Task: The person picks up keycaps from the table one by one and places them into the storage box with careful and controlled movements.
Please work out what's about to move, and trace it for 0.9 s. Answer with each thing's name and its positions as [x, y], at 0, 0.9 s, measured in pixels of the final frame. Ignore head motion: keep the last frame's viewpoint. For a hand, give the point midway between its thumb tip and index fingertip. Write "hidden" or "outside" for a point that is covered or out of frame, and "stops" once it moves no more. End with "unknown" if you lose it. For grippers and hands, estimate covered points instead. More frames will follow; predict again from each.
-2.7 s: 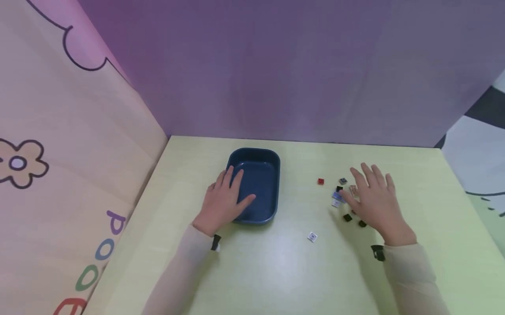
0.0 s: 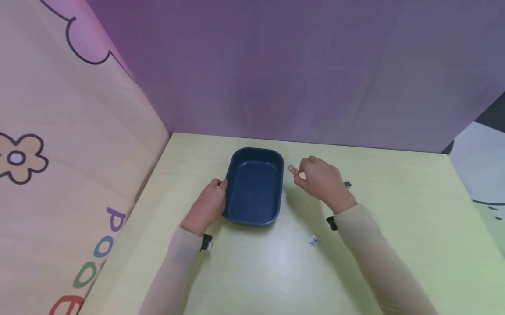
pink keycap: [293, 169] [266, 188]
right hand: [301, 175] [282, 182]

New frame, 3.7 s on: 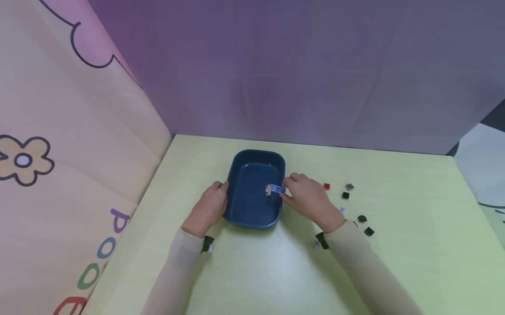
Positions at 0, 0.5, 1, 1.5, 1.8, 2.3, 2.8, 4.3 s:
long blue keycap: [277, 189] [273, 198] [264, 201] stops
gray keycap: [350, 186] [350, 186] [350, 186] [350, 186] [350, 186] [350, 186] [350, 185] [278, 185]
right hand: [285, 192] [280, 195] [302, 191] [339, 186] [349, 185] [350, 188] [350, 190] [280, 188]

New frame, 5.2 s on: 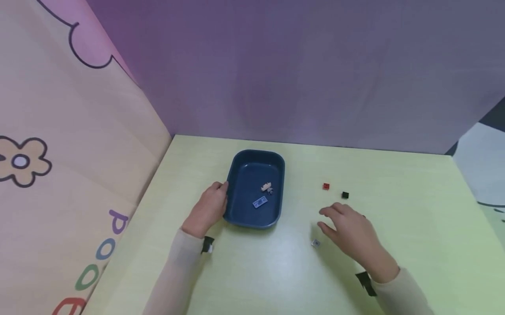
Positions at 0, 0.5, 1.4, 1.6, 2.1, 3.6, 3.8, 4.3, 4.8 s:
white keycap: [316, 243] [316, 243] [315, 243] [314, 242] [314, 239] [265, 207] stops
red keycap: [326, 186] [326, 186] [326, 186] [326, 186] [326, 186] hidden hidden [326, 186] [314, 180]
right hand: [321, 220] [322, 243] [320, 244] [319, 243] [318, 241] [318, 187] [326, 187] [329, 189] [317, 184]

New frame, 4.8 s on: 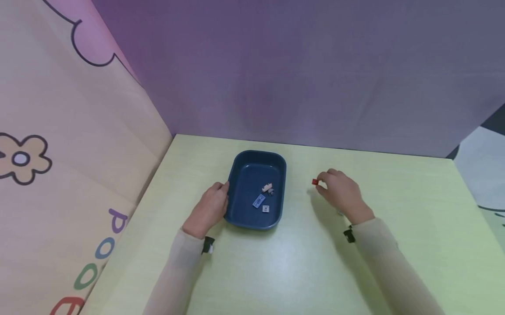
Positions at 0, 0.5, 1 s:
red keycap: [315, 182] [283, 182] [276, 194]
right hand: [319, 186] [287, 186] [285, 186]

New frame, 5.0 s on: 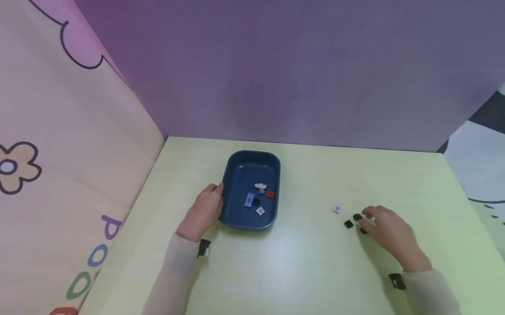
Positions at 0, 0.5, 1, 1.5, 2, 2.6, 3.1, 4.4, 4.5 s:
rounded black keycap: [357, 217] [358, 216] [319, 198] [275, 192] [260, 197] stops
white keycap: [336, 209] [336, 209] [336, 209] [336, 209] [336, 209] [336, 209] [336, 208] [277, 192] hidden
right hand: [361, 219] [359, 220] [321, 203] [278, 196] [297, 195] [341, 210] [339, 211] [281, 194] unknown

